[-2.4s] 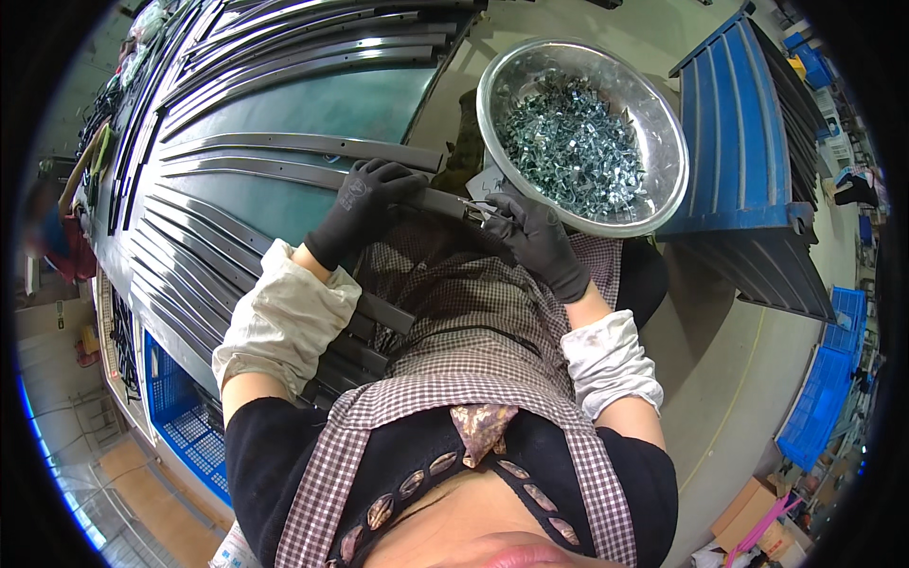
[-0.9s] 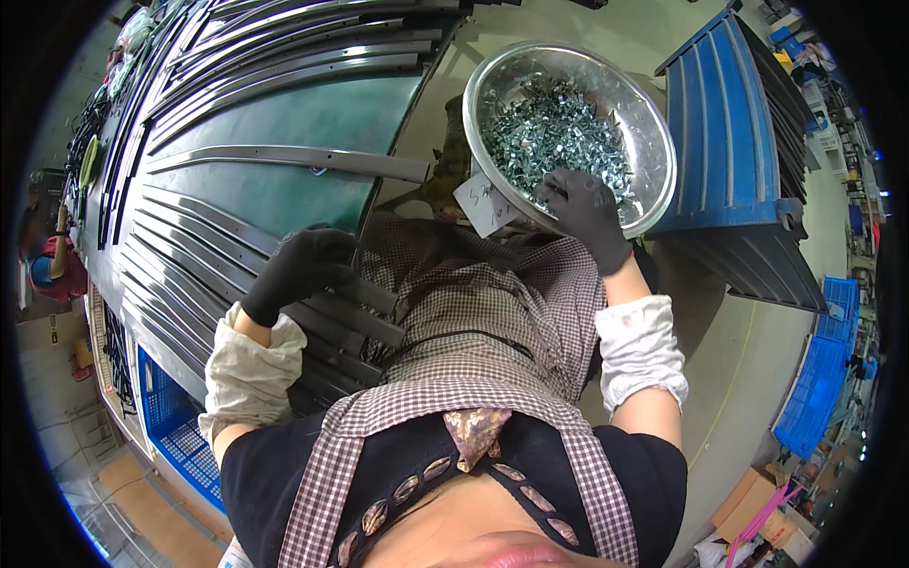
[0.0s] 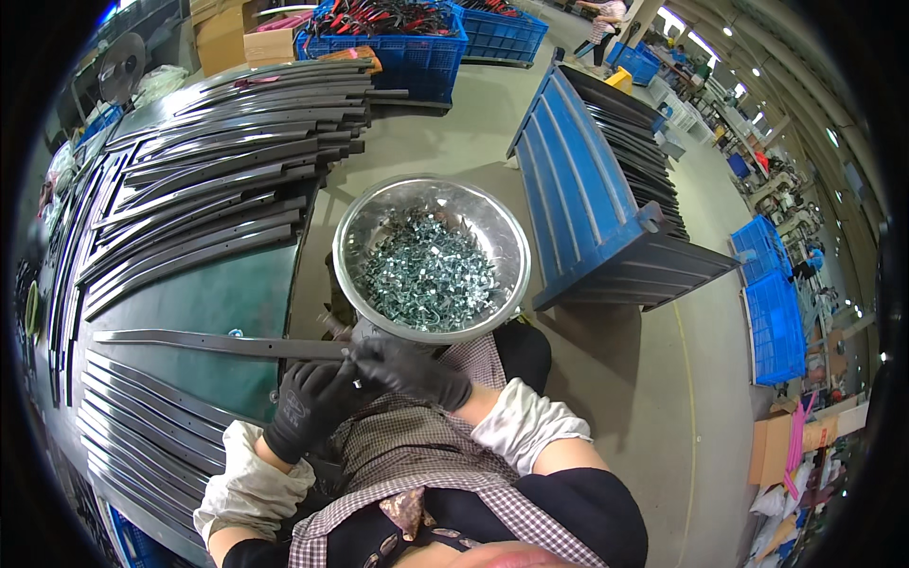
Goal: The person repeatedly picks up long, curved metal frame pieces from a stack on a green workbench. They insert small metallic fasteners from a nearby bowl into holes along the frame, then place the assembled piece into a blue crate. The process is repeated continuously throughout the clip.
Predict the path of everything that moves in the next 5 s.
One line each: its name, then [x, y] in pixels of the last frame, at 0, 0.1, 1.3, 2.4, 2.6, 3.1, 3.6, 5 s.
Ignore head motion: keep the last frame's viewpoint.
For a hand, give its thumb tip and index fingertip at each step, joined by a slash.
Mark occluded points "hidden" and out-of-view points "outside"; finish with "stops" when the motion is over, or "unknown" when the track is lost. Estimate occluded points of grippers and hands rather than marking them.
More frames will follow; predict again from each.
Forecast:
long curved dark metal strip: [220, 344] [220, 344] [220, 344] [229, 350] [231, 349] [222, 351] [202, 407] [195, 402]
long curved dark metal strip: [192, 261] [192, 261] [192, 261] [192, 261] [192, 261] [192, 261] [192, 261] [233, 339]
long curved dark metal strip: hidden hidden hidden hidden hidden hidden [189, 242] [243, 313]
slim metal hand tool: [345, 338] [345, 346] [373, 386] [362, 356] [394, 369] [386, 374] hidden hidden
small shiny metal clip: [357, 383] [352, 387] [376, 410] [370, 360] hidden hidden hidden hidden
left hand: [349, 395]/[350, 369] [353, 401]/[347, 383] [357, 429]/[368, 408] [321, 373]/[321, 347] [322, 373]/[321, 346] [316, 372]/[322, 353] [297, 471]/[306, 445] [289, 331]/[267, 296]
right hand: [356, 362]/[351, 358] [350, 381]/[338, 382] [380, 422]/[374, 411] [379, 366]/[385, 359] [407, 372]/[411, 370] [395, 374]/[406, 370] [397, 298]/[403, 259] [428, 303]/[429, 305]

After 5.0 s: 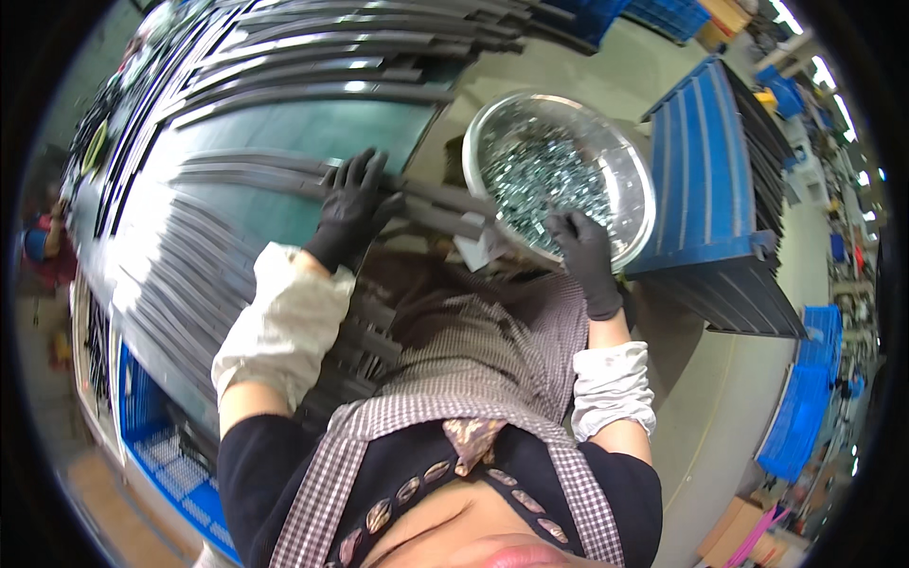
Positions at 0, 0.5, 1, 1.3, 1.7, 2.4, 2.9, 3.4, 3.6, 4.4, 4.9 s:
long curved dark metal strip: [327, 192] [332, 201] [332, 201] [332, 201] [327, 204] [331, 211] [327, 209] [279, 223] [250, 260] [252, 246] [252, 246]
long curved dark metal strip: [338, 173] [337, 171] [337, 171] [337, 171] [337, 171] [337, 171] [337, 171] [337, 171] [337, 171] [323, 180] [313, 192]
slim metal hand tool: hidden [473, 303] [466, 312] [469, 302] [487, 271] [491, 283] [484, 279] hidden hidden hidden [573, 193]
small shiny metal clip: hidden [480, 292] [462, 310] [463, 301] [479, 261] hidden hidden hidden hidden hidden hidden
left hand: [390, 200]/[378, 159] [418, 272]/[428, 240] [444, 332]/[455, 320] [445, 323]/[457, 307] [411, 250]/[427, 225] [414, 266]/[425, 234] [414, 262]/[424, 234] [408, 284]/[438, 256] [386, 325]/[410, 296] [406, 220]/[409, 202] [383, 218]/[385, 206]
right hand: [547, 221]/[546, 223] [487, 319]/[491, 310] [464, 341]/[463, 295] [470, 331]/[472, 286] [481, 285]/[489, 255] [505, 295]/[510, 297] [491, 289]/[497, 289] [547, 242]/[556, 224] [538, 226]/[545, 199] [545, 220]/[551, 214] [571, 210]/[562, 205]

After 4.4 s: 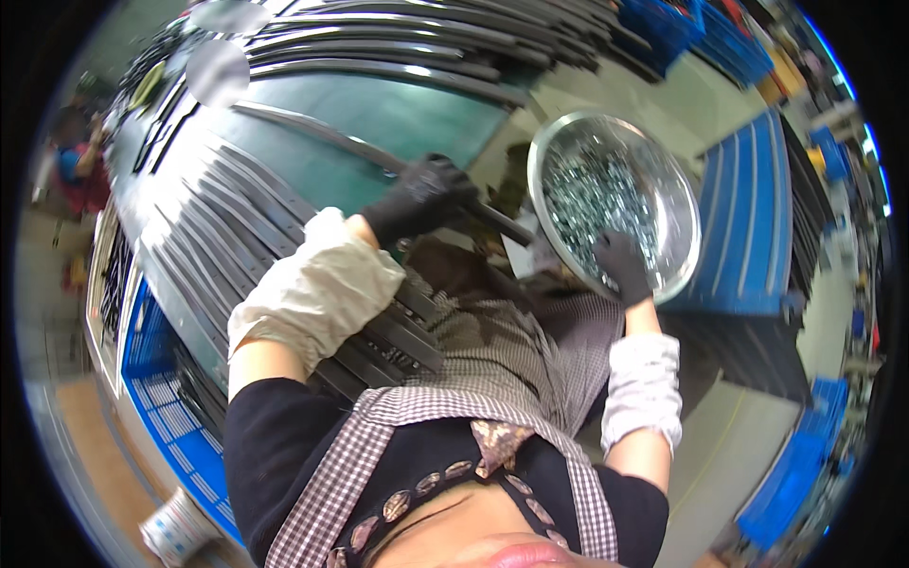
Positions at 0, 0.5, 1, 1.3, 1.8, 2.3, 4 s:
long curved dark metal strip: [381, 158] [369, 167] [381, 147] [376, 147] [376, 144] [372, 158] outside
slim metal hand tool: hidden [627, 223] [633, 232] [600, 263] [599, 270] [610, 266] hidden
left hand: [462, 215]/[468, 198] [440, 207]/[445, 196] [457, 187]/[463, 170] [449, 194]/[462, 175] [458, 208]/[475, 189] [442, 214]/[464, 182] [556, 18]/[573, 15]
right hand: [593, 243]/[600, 239] [621, 239]/[614, 232] [619, 247]/[606, 252] [585, 277]/[573, 282] [584, 287]/[568, 294] [590, 283]/[579, 284] [592, 272]/[597, 270]

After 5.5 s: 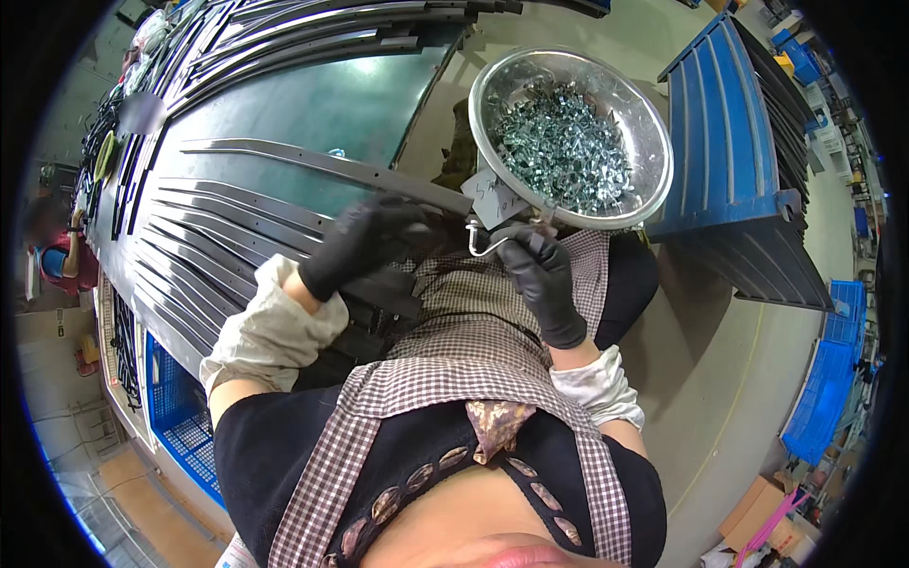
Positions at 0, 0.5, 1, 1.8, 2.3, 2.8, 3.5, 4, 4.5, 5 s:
long curved dark metal strip: [330, 163] [330, 163] [330, 163] [329, 168] [334, 172] [331, 169] [264, 223] [253, 213] stops
long curved dark metal strip: hidden hidden hidden hidden hidden hidden [278, 63] [278, 66] [300, 140] [303, 152]
slim metal hand tool: [543, 227] [492, 247] [498, 229] [489, 231] [481, 212] [494, 230] hidden hidden [576, 162] [480, 239]
small shiny metal clip: [474, 234] [464, 254] [478, 242] [482, 238] [478, 213] hidden hidden hidden hidden hidden
left hand: [422, 237]/[422, 211] [445, 263]/[441, 248] [449, 245]/[458, 220] [416, 211]/[432, 180] [419, 212]/[438, 188] [421, 213]/[434, 185] [296, 189]/[283, 202] [338, 66]/[324, 42] [388, 169]/[391, 145] [441, 265]/[453, 248]
right hand: [504, 247]/[492, 241] [471, 283]/[462, 258] [488, 263]/[485, 242] [486, 238]/[494, 212] [475, 228]/[480, 220] [501, 236]/[512, 237] [544, 183]/[561, 150] [558, 172]/[570, 163] [567, 179]/[558, 166] [454, 269]/[447, 252]

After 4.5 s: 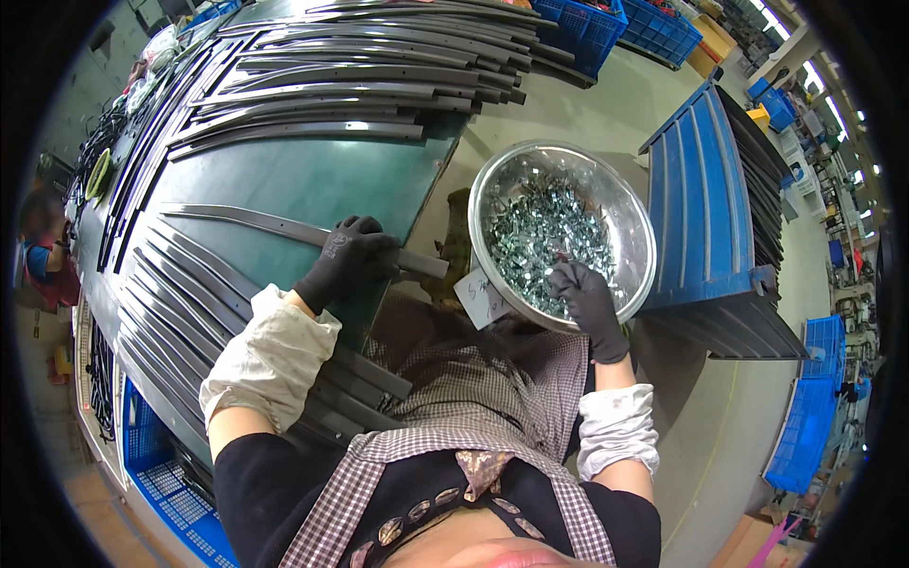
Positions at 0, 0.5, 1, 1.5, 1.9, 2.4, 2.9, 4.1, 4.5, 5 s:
long curved dark metal strip: [305, 233] [310, 250] [307, 244] [316, 255] [314, 256] [284, 279] [235, 275] stops
slim metal hand tool: [568, 270] [477, 350] [456, 320] [469, 310] [478, 325] hidden hidden [548, 168] [475, 126] [487, 141]
small shiny metal clip: hidden [451, 368] [455, 332] [460, 308] hidden hidden hidden hidden hidden hidden
left hand: [388, 267]/[393, 243] [438, 370]/[450, 356] [406, 286]/[412, 257] [406, 305]/[416, 286] [404, 305]/[417, 279] [380, 331]/[394, 313] [407, 276]/[407, 215] [396, 253]/[401, 216] [399, 269]/[399, 237] [404, 273]/[407, 244]
right hand: [558, 285]/[551, 274] [451, 378]/[444, 359] [456, 341]/[464, 320] [455, 314]/[460, 302] [485, 333]/[495, 335] [496, 326]/[509, 321] [516, 311]/[530, 296] [537, 172]/[536, 158] [488, 134]/[484, 108] [493, 138]/[488, 120]

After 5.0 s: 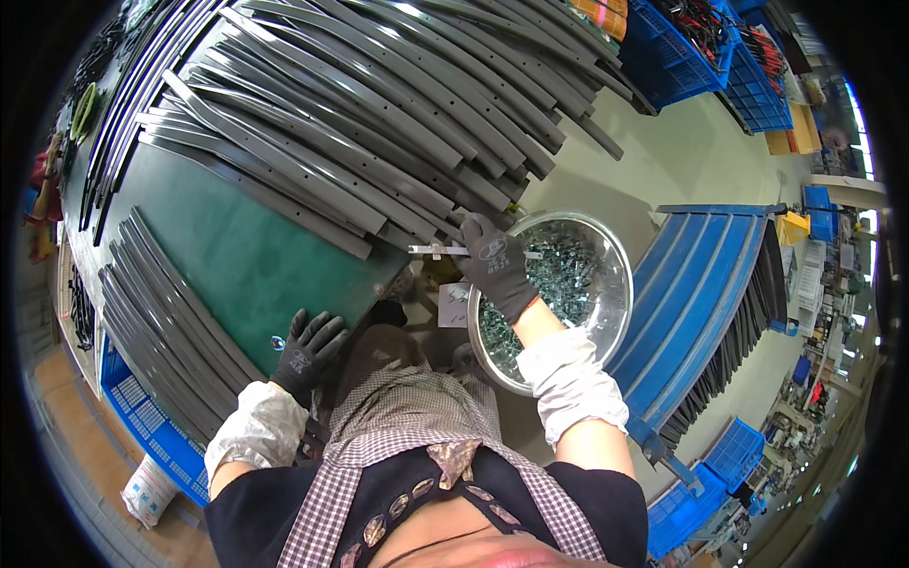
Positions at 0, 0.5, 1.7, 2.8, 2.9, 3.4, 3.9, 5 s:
long curved dark metal strip: [341, 145] [328, 142] [381, 123] [336, 99] [336, 99] [336, 99] [336, 99] hidden
slim metal hand tool: [452, 251] [441, 252] [586, 278] [571, 55] [581, 59] [581, 195] [562, 326] [540, 317]
left hand: [335, 355]/[343, 332] [340, 350]/[348, 326] [479, 226]/[484, 199] [280, 233]/[274, 213] [279, 232]/[271, 211] [376, 407]/[381, 402] [373, 403]/[373, 398] [388, 370]/[390, 347]
right hand: [461, 246]/[464, 224] [454, 243]/[457, 229] [572, 287]/[581, 274] [558, 64]/[574, 52] [570, 64]/[589, 50] [571, 294]/[581, 285] [552, 328]/[561, 316] [521, 324]/[516, 324]

